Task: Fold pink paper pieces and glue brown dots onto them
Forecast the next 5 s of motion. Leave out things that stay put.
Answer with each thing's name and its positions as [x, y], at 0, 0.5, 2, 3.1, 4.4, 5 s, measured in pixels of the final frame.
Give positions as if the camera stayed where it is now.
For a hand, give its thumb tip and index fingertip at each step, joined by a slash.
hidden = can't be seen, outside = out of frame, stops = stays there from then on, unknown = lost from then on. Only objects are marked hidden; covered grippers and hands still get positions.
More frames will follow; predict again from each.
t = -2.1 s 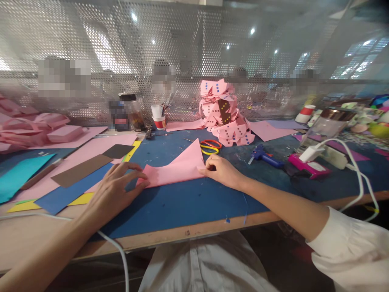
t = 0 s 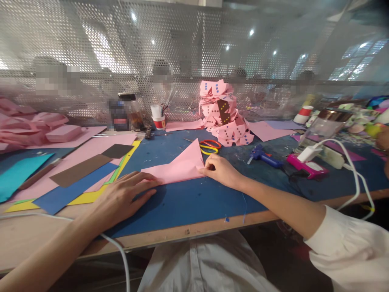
pink paper sheet: [179, 170] [179, 169] [179, 160] [175, 170] [179, 168] [183, 168]
left hand: [152, 193]/[162, 184] [153, 193]/[163, 183] [154, 193]/[164, 187] [154, 193]/[165, 186] [156, 190]/[165, 183] [169, 179]/[166, 178]
right hand: [200, 170]/[210, 173] [200, 171]/[209, 173] [169, 180]/[170, 179] [186, 180]/[183, 174] [203, 165]/[196, 167] [198, 172]/[193, 173]

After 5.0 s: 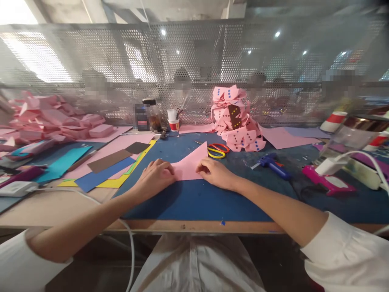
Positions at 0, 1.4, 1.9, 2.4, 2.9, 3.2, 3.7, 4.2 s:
pink paper sheet: [188, 168] [186, 168] [186, 168] [186, 168] [185, 169] [185, 168] [183, 168] [190, 158]
left hand: [175, 176]/[173, 175] [163, 178]/[171, 174] [157, 179]/[169, 173] [156, 179]/[167, 173] [151, 180]/[166, 173] [147, 180]/[163, 172] [170, 174]/[170, 177] [169, 176]/[170, 176]
right hand: [203, 173]/[198, 173] [203, 173]/[198, 173] [203, 173]/[198, 174] [203, 174]/[198, 174] [203, 174]/[198, 174] [203, 173]/[198, 174] [190, 176]/[189, 176] [175, 179]/[175, 177]

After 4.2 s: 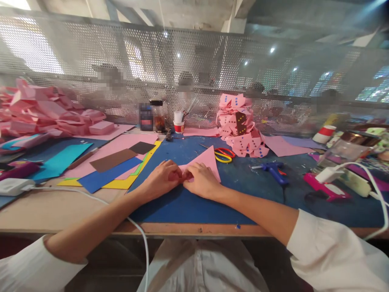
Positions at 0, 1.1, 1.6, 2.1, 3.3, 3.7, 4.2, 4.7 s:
pink paper sheet: [201, 161] [201, 162] [197, 171] [199, 170] [202, 169] [201, 170] stops
left hand: [180, 178]/[181, 178] [182, 178]/[180, 177] [185, 178]/[181, 178] [185, 178]/[180, 178] [194, 179]/[187, 173] [187, 180]/[185, 172] [178, 180]/[180, 173] [171, 182]/[175, 173]
right hand: [186, 182]/[186, 179] [191, 181]/[188, 178] [207, 180]/[203, 178] [224, 180]/[217, 177] [214, 177]/[210, 178] stops

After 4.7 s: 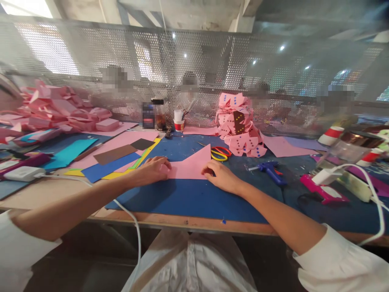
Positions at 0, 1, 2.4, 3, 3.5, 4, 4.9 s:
pink paper sheet: [192, 167] [189, 167] [173, 173] [172, 155] [172, 145] [186, 175] [194, 179]
left hand: [165, 177]/[170, 169] [149, 175]/[158, 168] [155, 161]/[157, 153] [158, 160]/[166, 152] [153, 150]/[161, 145] [155, 184]/[165, 181] [189, 169]/[193, 165]
right hand: [207, 174]/[203, 175] [207, 175]/[203, 175] [173, 168]/[171, 160] [174, 142]/[173, 142] [190, 140]/[184, 140] [209, 166]/[202, 169] [206, 155]/[207, 154]

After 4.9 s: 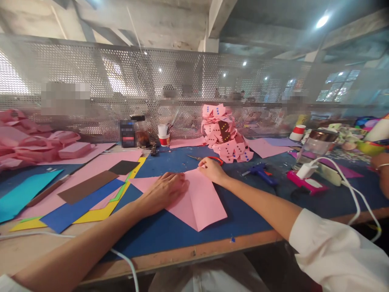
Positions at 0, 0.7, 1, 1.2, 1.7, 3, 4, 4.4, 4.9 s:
right hand: [199, 168]/[200, 166] [201, 171]/[198, 169] [200, 169]/[200, 167] [200, 171]/[199, 167] [201, 172]/[196, 173] [201, 174]/[197, 175] [201, 174]/[197, 176] [201, 174]/[197, 175] [200, 172]/[196, 172]

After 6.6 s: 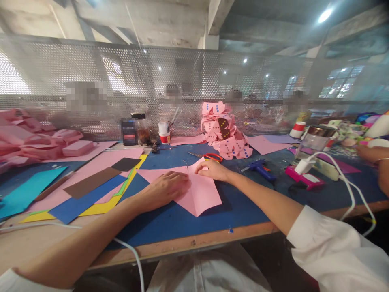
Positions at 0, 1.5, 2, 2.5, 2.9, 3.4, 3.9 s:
left hand: [185, 190]/[191, 183] [186, 191]/[194, 183] [185, 192]/[193, 186] [185, 191]/[195, 185] [185, 191]/[195, 187] stops
right hand: [200, 172]/[195, 174] [200, 174]/[196, 176] [202, 176]/[198, 176] [203, 178]/[199, 178] [204, 178]/[199, 179] [203, 180]/[199, 180] [206, 184]/[201, 185]

